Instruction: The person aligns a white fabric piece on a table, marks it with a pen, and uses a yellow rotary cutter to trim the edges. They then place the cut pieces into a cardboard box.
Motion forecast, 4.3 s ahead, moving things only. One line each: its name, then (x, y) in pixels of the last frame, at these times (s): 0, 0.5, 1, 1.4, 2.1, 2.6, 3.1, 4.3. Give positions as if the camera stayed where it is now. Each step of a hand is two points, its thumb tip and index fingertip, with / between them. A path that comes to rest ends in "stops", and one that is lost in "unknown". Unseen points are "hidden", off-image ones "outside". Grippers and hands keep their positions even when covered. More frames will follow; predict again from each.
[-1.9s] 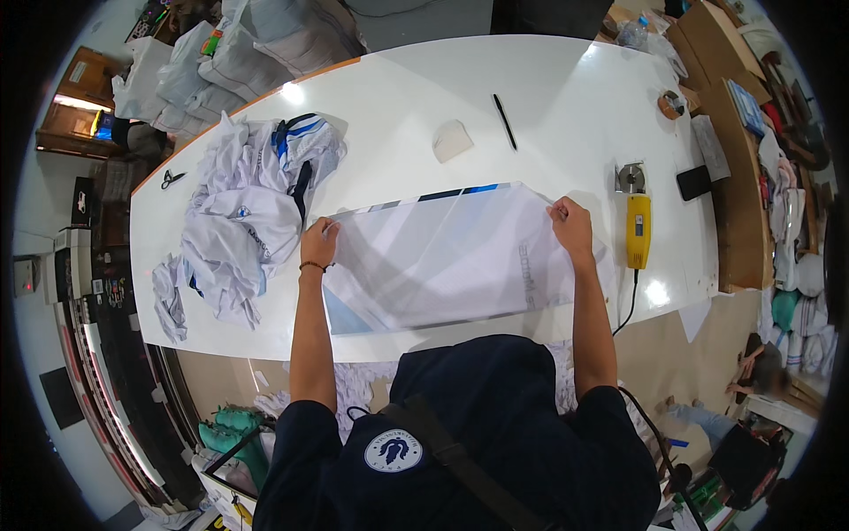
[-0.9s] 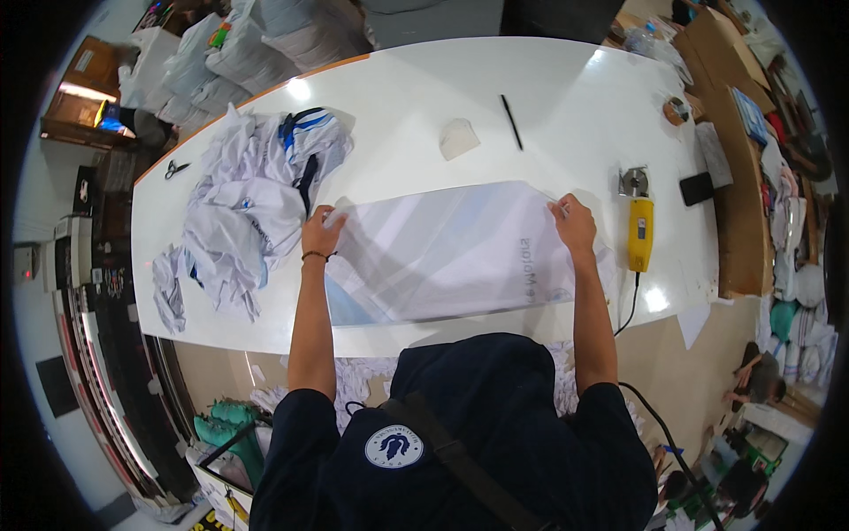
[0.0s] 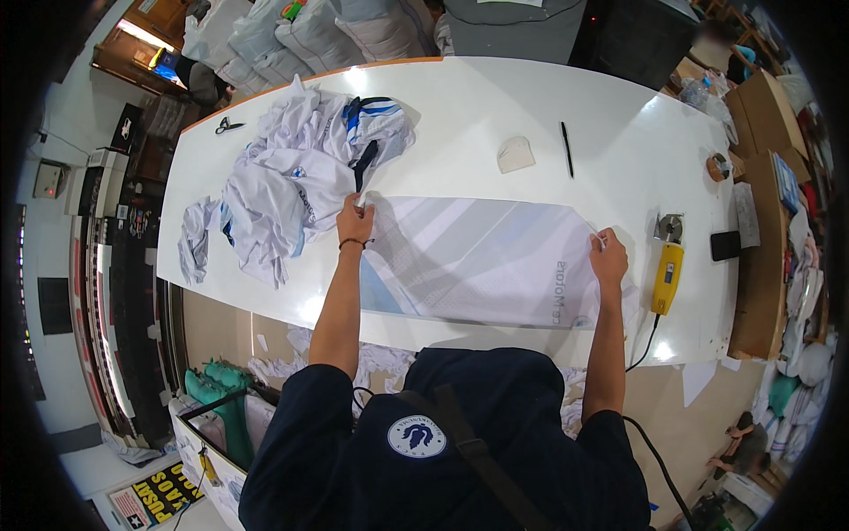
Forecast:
left hand: (374, 207)/(358, 195) (366, 245)/(354, 234) (371, 240)/(359, 229) (412, 249)/(399, 237) (351, 262)/(345, 272) (342, 278)/(330, 284) (340, 279)/(329, 285) (335, 293)/(327, 295)
right hand: (593, 237)/(601, 238) (594, 237)/(602, 238) (593, 234)/(602, 235) (552, 268)/(566, 253) (616, 307)/(624, 301) (606, 319)/(609, 318) (616, 321)/(626, 319) (622, 318)/(621, 321)

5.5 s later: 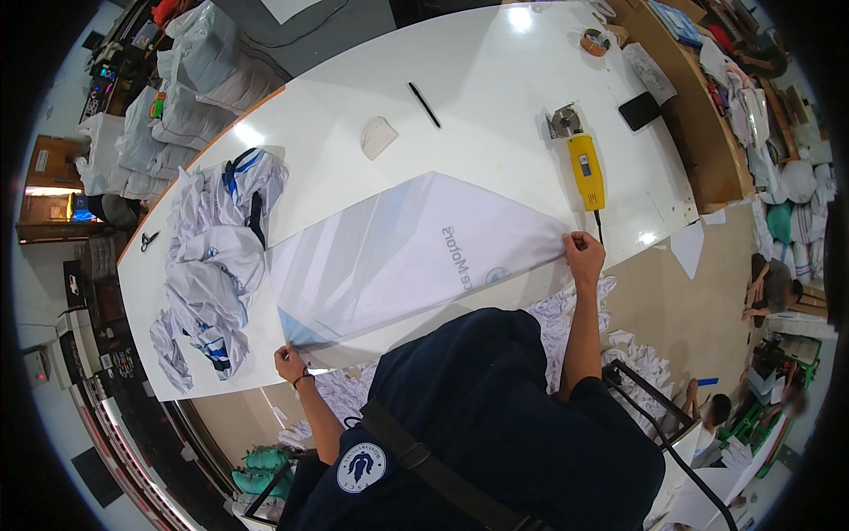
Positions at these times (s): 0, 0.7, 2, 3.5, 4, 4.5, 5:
white printed fabric panel: (405, 258) (403, 258) (399, 251) (428, 244) (417, 248) (373, 262) (378, 260)
left hand: (288, 341)/(287, 347) (287, 341)/(286, 347) (331, 245)/(310, 244) (317, 266)/(306, 261) (309, 269)/(299, 275) (288, 287)/(270, 289) (351, 282)/(332, 272)
right hand: (567, 237)/(570, 238) (566, 239)/(573, 234) (542, 218)/(550, 202) (604, 224)/(609, 221) (582, 226)/(588, 221) (506, 189)/(512, 180) (377, 156)/(403, 125)

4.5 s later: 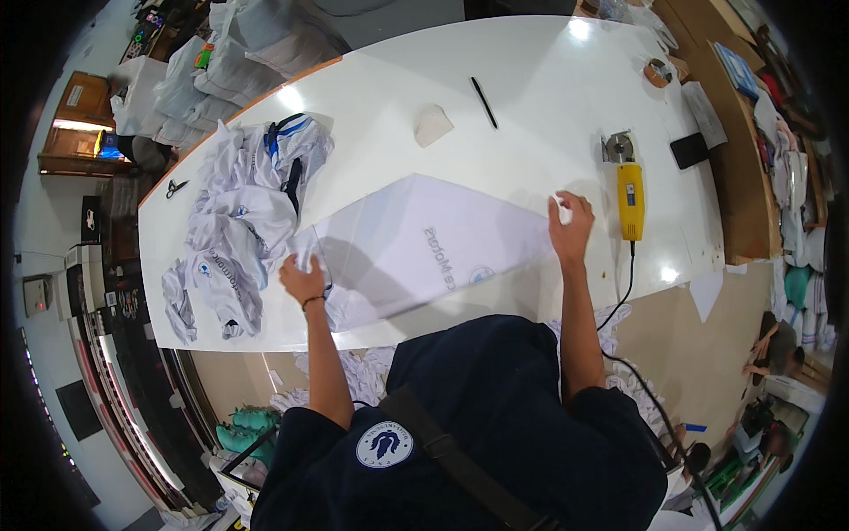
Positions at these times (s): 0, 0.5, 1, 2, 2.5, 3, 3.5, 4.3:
small translucent pattern template: (432, 125) (436, 127) (480, 157) (538, 234) stops
left hand: (314, 258)/(295, 256) (380, 264)/(363, 251) (441, 248)/(434, 230) (519, 252)/(515, 248) (518, 256)/(515, 250) (519, 259)/(518, 249) (518, 259)/(518, 250) (530, 267)/(539, 254)
right hand: (552, 202)/(559, 195) (429, 144)/(460, 118) (496, 161)/(499, 161) (542, 247)/(557, 243) stops

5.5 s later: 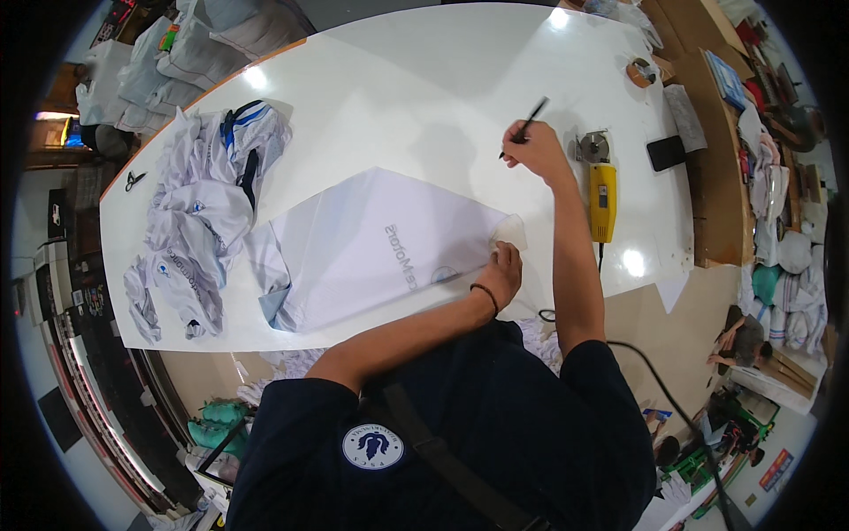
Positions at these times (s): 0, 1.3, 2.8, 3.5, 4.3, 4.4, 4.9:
small translucent pattern template: (509, 234) hidden (510, 241) (454, 206) (425, 158) (416, 150) (404, 130)
black pen: (524, 127) (496, 238) (529, 232) (499, 206) (462, 101) stops
left hand: (512, 280)/(508, 250) (528, 290)/(511, 269) (431, 254)/(427, 227) (426, 207)/(438, 197) (416, 176)/(414, 149) (409, 171)/(407, 143) (369, 158)/(365, 138)
right hand: (502, 146)/(505, 143) (493, 254)/(494, 248) (510, 238)/(531, 231) (486, 210)/(489, 195) (544, 143)/(562, 133) (584, 159)/(613, 158) (590, 191)/(601, 197)

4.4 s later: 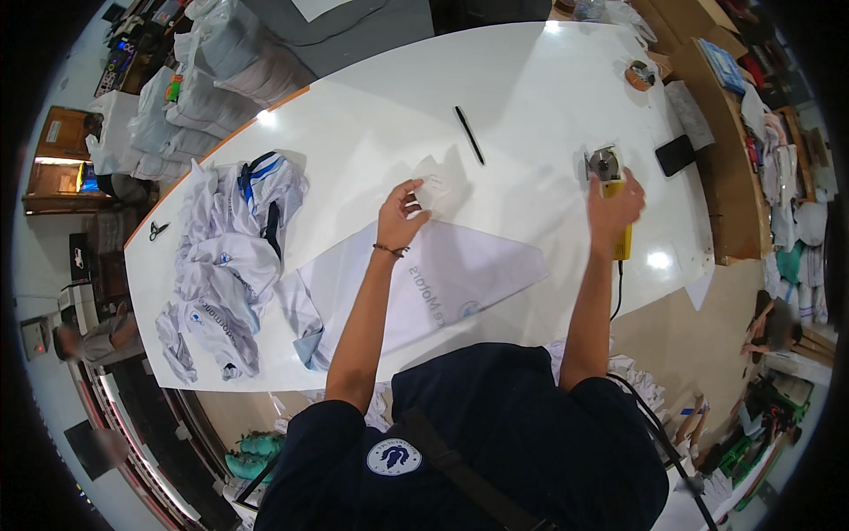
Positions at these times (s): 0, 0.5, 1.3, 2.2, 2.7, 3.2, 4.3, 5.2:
small translucent pattern template: (431, 190) (417, 172) stops
yellow electric rotary cutter: (616, 206) (615, 204) (596, 285) (561, 347) (552, 357) (560, 346) (595, 259) (595, 190)
left hand: (427, 210)/(422, 182) (387, 201)/(381, 182) (378, 284)/(366, 266) (392, 280)/(372, 251) unknown
right hand: (596, 178)/(624, 173) (606, 207)/(618, 211) (583, 289)/(603, 292) (543, 358)/(562, 351) (536, 370)/(559, 361) (543, 357)/(563, 347) (586, 264)/(594, 259) (587, 195)/(604, 186)

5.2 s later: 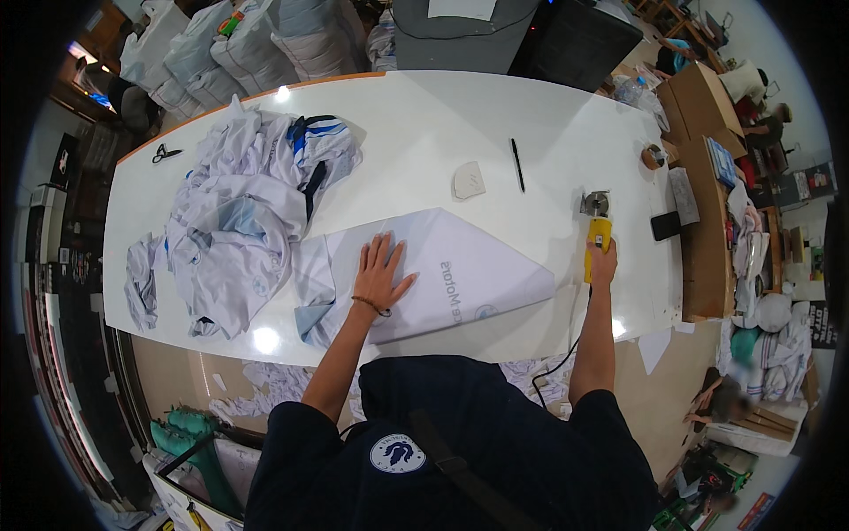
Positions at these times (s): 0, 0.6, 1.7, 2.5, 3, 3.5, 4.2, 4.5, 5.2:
yellow electric rotary cutter: (598, 238) (598, 236) (601, 237) (599, 236) (598, 244) (588, 313) (541, 359) (543, 352) (544, 341)
right hand: (590, 241)/(603, 237) (590, 238)/(603, 237) (590, 238)/(604, 237) (589, 238)/(603, 237) (588, 245)/(594, 252) (576, 315)/(589, 320) (528, 375)/(554, 357) (531, 369)/(555, 348) (534, 353)/(557, 337)

